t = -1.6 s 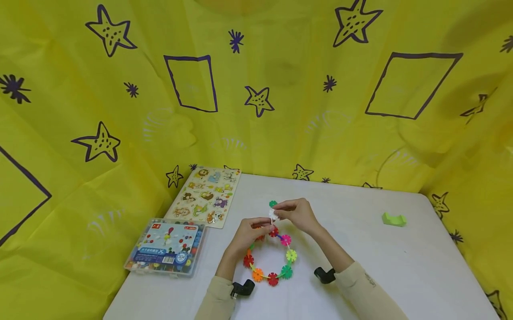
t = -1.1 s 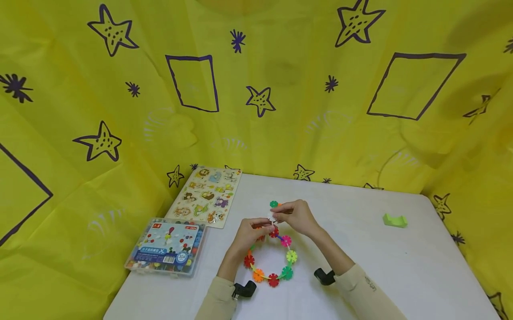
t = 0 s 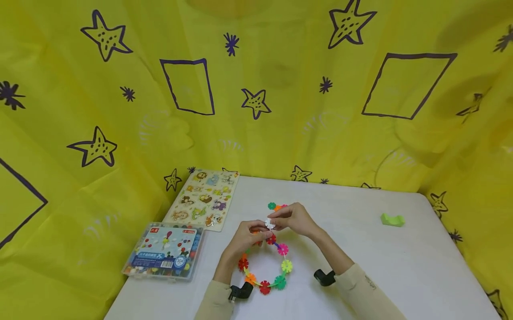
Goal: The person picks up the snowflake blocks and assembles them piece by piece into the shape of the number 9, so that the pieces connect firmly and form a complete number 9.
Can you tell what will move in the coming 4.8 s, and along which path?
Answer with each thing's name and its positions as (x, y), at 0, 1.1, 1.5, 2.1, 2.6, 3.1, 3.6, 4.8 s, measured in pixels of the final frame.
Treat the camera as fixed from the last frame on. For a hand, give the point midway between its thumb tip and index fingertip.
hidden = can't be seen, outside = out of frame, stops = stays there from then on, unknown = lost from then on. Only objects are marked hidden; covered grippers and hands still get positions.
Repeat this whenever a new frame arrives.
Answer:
red snowflake block: hidden (280, 217) (276, 216) (273, 217) (269, 218) stops
white snowflake block: hidden hidden hidden hidden hidden hidden (291, 204) (275, 210)
left hand: (275, 232) (274, 227) (274, 227) (273, 225) (272, 223) (272, 224) (266, 222) (273, 218)
right hand: (275, 219) (284, 215) (281, 212) (278, 213) (277, 213) (275, 215) (290, 204) (283, 209)

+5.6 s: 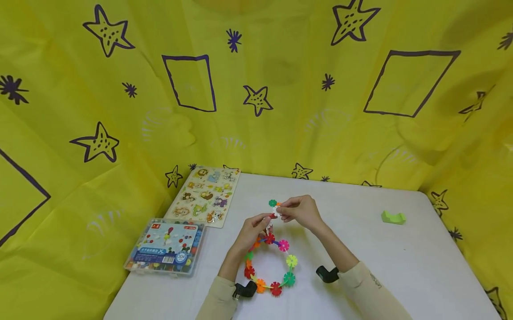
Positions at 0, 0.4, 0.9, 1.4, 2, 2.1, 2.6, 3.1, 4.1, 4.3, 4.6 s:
white snowflake block: (277, 211) (275, 213) (274, 213) (271, 209) (269, 211) (269, 211) (268, 211) (271, 213) (266, 216) stops
pink snowflake block: hidden hidden hidden (286, 203) (284, 203) (281, 203) (276, 208) (277, 213) (273, 213) stops

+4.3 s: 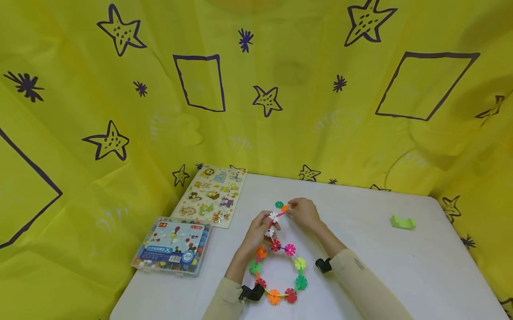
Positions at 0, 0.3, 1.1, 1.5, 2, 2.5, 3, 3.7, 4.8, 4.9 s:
white snowflake block: (274, 217) (273, 216) (270, 215) (270, 216) (266, 217) (265, 217) (264, 217) hidden hidden hidden
green snowflake block: (279, 204) (279, 204) (279, 204) (279, 204) (279, 204) (279, 204) (283, 204) (285, 212) stops

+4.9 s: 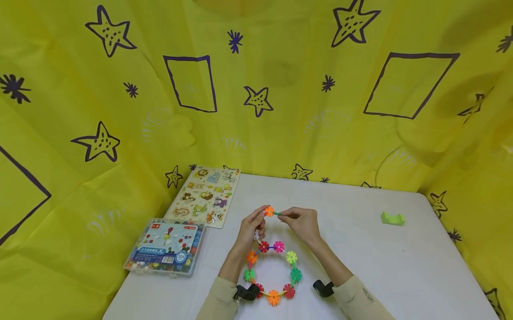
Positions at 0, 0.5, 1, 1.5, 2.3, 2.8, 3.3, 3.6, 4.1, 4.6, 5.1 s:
multicolored snowflake block ring: (273, 272) (273, 271) (275, 269) (278, 264) (276, 255) (275, 241) (279, 231) (284, 223) (283, 212) (284, 202) (288, 197)
white snowflake block: (257, 236) (259, 235) (264, 230) (273, 224) (282, 216) (291, 209) (303, 208) (313, 206) (314, 215) (310, 218) (306, 220)
red snowflake block: hidden hidden hidden (276, 217) (288, 212) (299, 207) (311, 208) (321, 209) (321, 219) (313, 224) (306, 226)
white snowflake block: hidden hidden (267, 215) (280, 211) (294, 208) (306, 204) (318, 209) (327, 212) (327, 224) (317, 230) (307, 232)
pink snowflake block: hidden hidden (274, 212) (287, 210) (301, 210) (312, 209) (323, 215) (331, 217) (321, 225) (311, 232) (302, 239)
orange snowflake block: (269, 211) (271, 211) (280, 210) (294, 208) (308, 211) (318, 214) (326, 220) (333, 224) (327, 241) (312, 244) (297, 244)
green snowflake block: (277, 213) (278, 214) (287, 212) (296, 215) (313, 219) (319, 223) (326, 231) (329, 234) (320, 244) (304, 246) (288, 243)
left hand: (270, 210) (272, 210) (273, 217) (269, 248) (265, 245) (262, 232) (267, 218) (271, 220) (270, 205) (273, 189) (280, 184)
right hand: (283, 216) (280, 216) (289, 213) (303, 213) (317, 212) (324, 215) (331, 219) (334, 220) (328, 226) (318, 231) (308, 232)

